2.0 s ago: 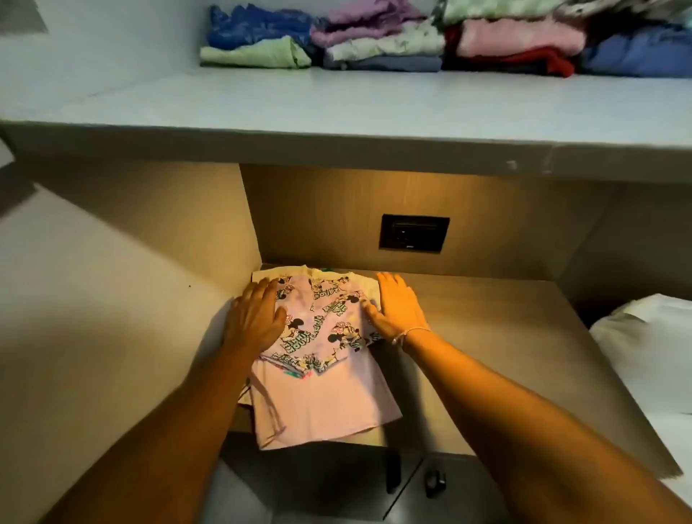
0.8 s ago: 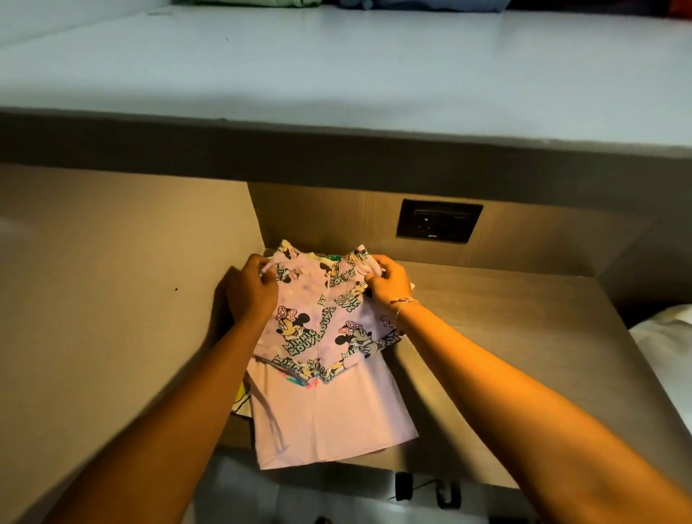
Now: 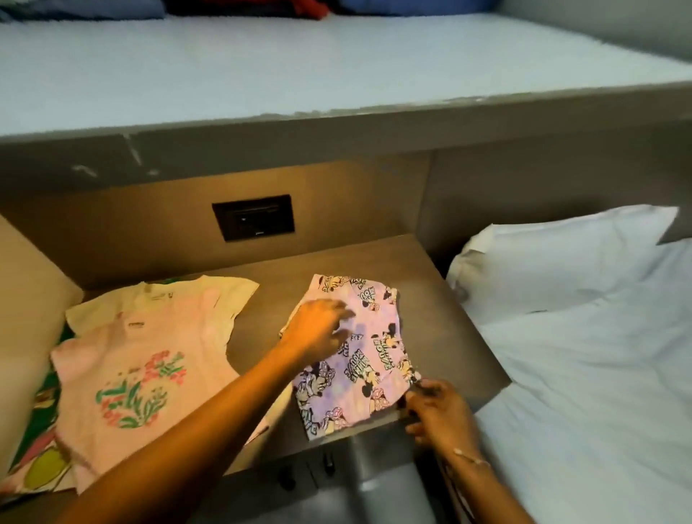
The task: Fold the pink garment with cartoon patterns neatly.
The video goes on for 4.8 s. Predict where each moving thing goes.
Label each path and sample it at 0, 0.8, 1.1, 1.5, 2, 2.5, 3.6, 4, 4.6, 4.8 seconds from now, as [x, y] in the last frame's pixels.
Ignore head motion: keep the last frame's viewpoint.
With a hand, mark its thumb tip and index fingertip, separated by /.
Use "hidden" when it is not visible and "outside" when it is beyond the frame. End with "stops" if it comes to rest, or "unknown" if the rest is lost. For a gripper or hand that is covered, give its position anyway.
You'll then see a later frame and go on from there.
pink cartoon-print shorts: [351, 351] [359, 376] [358, 364] [359, 356] [344, 363] [347, 379] [424, 340] [463, 337] [428, 340] [428, 340]
left hand: [351, 332]/[354, 315] [302, 380]/[305, 379] [330, 315]/[322, 298] [344, 370]/[337, 333] [331, 453]/[337, 394] [328, 364]/[317, 351] [396, 341]/[384, 331] [440, 351]/[414, 314] [262, 411]/[236, 384] [206, 458]/[197, 429]
right hand: [409, 393]/[416, 385] [408, 398]/[406, 382] [401, 345]/[405, 336] [388, 378]/[384, 359] [382, 439]/[366, 391] [366, 380]/[377, 372] [419, 343]/[436, 323] [454, 339]/[462, 311] [294, 336]/[288, 307] [217, 327]/[203, 314]

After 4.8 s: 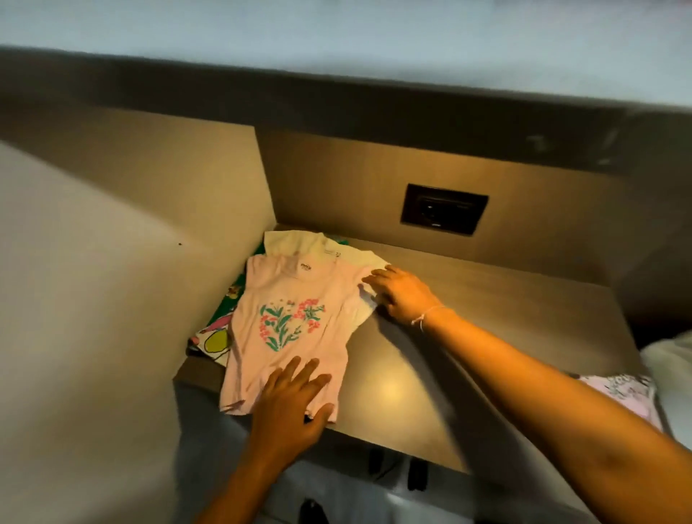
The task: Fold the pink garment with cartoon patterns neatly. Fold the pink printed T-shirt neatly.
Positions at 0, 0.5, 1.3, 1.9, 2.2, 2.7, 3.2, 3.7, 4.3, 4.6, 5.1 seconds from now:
pink floral-print T-shirt: [292, 326] [283, 329] [374, 294] [451, 365] [441, 369] [442, 367] [445, 397] [452, 393] [447, 388] [448, 386] [446, 391]
left hand: [331, 407]/[329, 376] [297, 411]/[297, 403] [303, 235]/[314, 215] [352, 374]/[366, 373] [423, 347]/[419, 314] [390, 396]/[388, 366] [349, 445]/[345, 438] [387, 331]/[385, 330] [397, 343]/[402, 326] [396, 335]/[395, 326] [400, 417]/[396, 370]
right hand: [374, 297]/[365, 280] [356, 284]/[351, 279] [515, 216]/[505, 216] [545, 478]/[539, 461] [508, 376]/[514, 350] [502, 446]/[501, 405] outside [554, 382]/[541, 381] [520, 386]/[511, 359] [519, 390]/[521, 379] [529, 451]/[510, 406]

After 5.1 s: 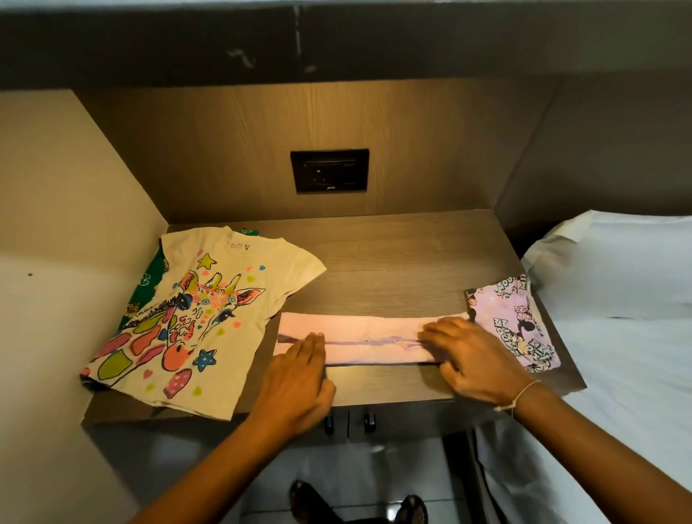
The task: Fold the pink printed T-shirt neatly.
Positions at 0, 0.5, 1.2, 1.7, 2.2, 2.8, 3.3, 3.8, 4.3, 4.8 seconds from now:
pink floral-print T-shirt: [370, 338] [387, 318] [381, 317] [388, 348] [384, 341] [377, 333] [447, 321] [533, 321] [516, 321] [516, 321]
left hand: [328, 375]/[318, 334] [374, 291]/[374, 274] [367, 420]/[380, 363] [374, 412]/[371, 401] [366, 295]/[361, 290] [364, 325]/[354, 333] [431, 315]/[411, 287] [511, 323]/[484, 282] [520, 351]/[497, 291] [253, 416]/[232, 391]
right hand: [440, 363]/[421, 331] [411, 391]/[400, 357] [410, 408]/[397, 376] [414, 412]/[410, 393] [395, 299]/[400, 295] [388, 334]/[394, 333] [458, 319]/[474, 297] [536, 314]/[554, 295] [523, 326]/[524, 291] [313, 288]/[303, 269]

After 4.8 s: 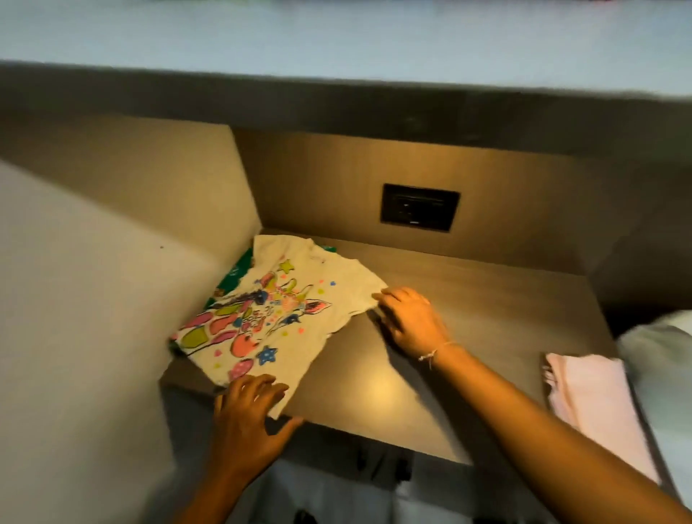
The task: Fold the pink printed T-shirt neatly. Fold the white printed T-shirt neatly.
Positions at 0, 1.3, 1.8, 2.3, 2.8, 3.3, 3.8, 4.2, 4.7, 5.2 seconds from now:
white giraffe-print T-shirt: [276, 313] [419, 249] [412, 358] [416, 359] [419, 366] [419, 398] [411, 381] [410, 380] [415, 386] [418, 364]
green cartoon-print pants: [235, 276] [235, 276] [276, 293] [256, 278] stops
left hand: [300, 422]/[286, 392] [308, 263]/[321, 248] [322, 325]/[320, 300] [302, 297]/[289, 274] [318, 438]/[332, 409] [319, 354]/[324, 356] [350, 330]/[360, 305] [351, 329]/[353, 323] [341, 362]/[348, 334] [390, 325]/[392, 308]
right hand: [381, 314]/[375, 294] [551, 292]/[549, 286] [473, 361]/[477, 341] [452, 355]/[468, 326] [503, 505]/[490, 457] [514, 406]/[517, 406] [478, 363]/[474, 331] [480, 364]/[480, 353] [497, 407]/[488, 383] [475, 438]/[462, 411]

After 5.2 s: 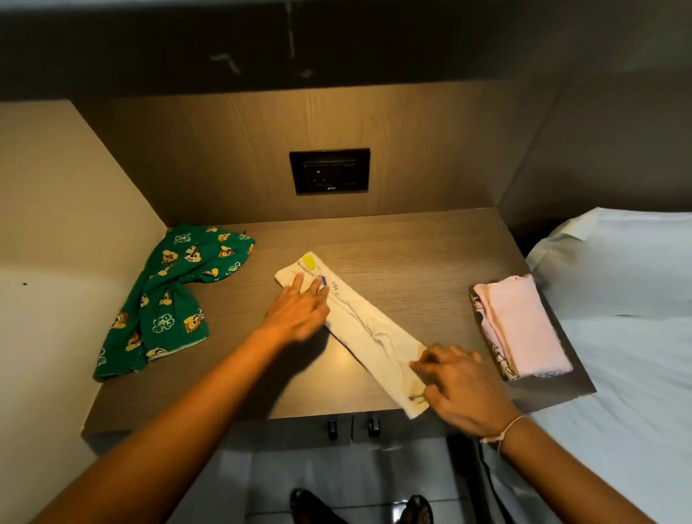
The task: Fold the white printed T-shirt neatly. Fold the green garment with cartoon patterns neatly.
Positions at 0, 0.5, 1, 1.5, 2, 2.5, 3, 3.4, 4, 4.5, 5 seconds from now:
white giraffe-print T-shirt: [362, 330] [345, 327] [344, 333] [344, 345] [339, 331] [366, 320] [536, 314] [531, 320] stops
green cartoon-print pants: [170, 292] [170, 292] [170, 292] [170, 292] [170, 292] [170, 292] [170, 292] [170, 292] [170, 292] [185, 298] [260, 328]
left hand: [327, 300]/[326, 281] [332, 290]/[338, 261] [323, 424]/[328, 403] [322, 321]/[321, 331] [324, 318]/[305, 324] [346, 321]/[336, 295] [518, 308]/[498, 267] [546, 349]/[520, 285] [328, 333]/[305, 292] [189, 383]/[189, 369] [165, 338]/[162, 326]
right hand: [423, 383]/[409, 361] [368, 401]/[350, 378] [386, 420]/[371, 398] [367, 318]/[369, 313] [346, 318]/[363, 313] [384, 320]/[388, 306] [547, 298]/[571, 269] [544, 315]/[555, 276] [422, 289]/[434, 246] [240, 271]/[230, 261] [302, 286]/[305, 284]

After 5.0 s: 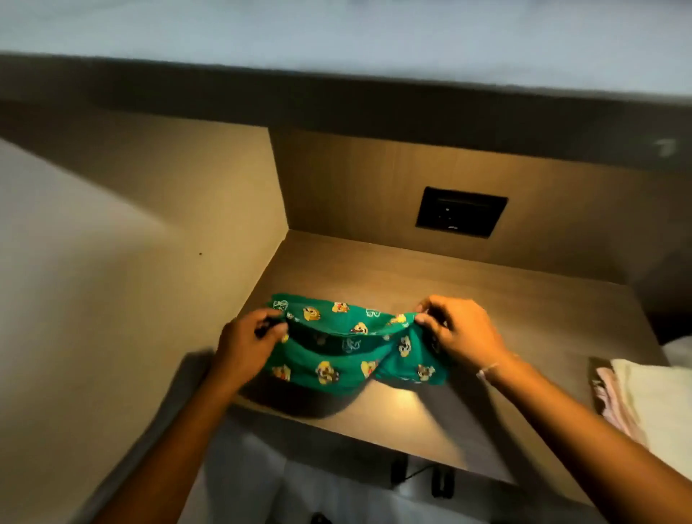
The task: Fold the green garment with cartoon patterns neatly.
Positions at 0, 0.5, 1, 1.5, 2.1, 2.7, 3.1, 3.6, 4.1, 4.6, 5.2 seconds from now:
green cartoon-print pants: [355, 344] [438, 303] [465, 366] [457, 365] [460, 368] [468, 375] [481, 382] [457, 371] [452, 379] [454, 382] [453, 373]
left hand: [282, 329]/[281, 318] [340, 294]/[362, 278] [450, 309]/[451, 289] [438, 310]/[427, 279] [340, 382]/[344, 381] [428, 289]/[433, 270] [461, 284]/[448, 269] [453, 352]/[444, 306] [426, 466]/[443, 448] [448, 344]/[442, 352] [441, 361]/[428, 357]
right hand: [417, 317]/[418, 315] [516, 361]/[513, 353] [511, 403]/[533, 374] [497, 415]/[523, 380] [516, 482]/[511, 471] [562, 424]/[565, 423] [568, 420]/[581, 407] [489, 443]/[488, 418] [494, 494]/[478, 464] [486, 358]/[491, 350] [483, 382]/[496, 372]

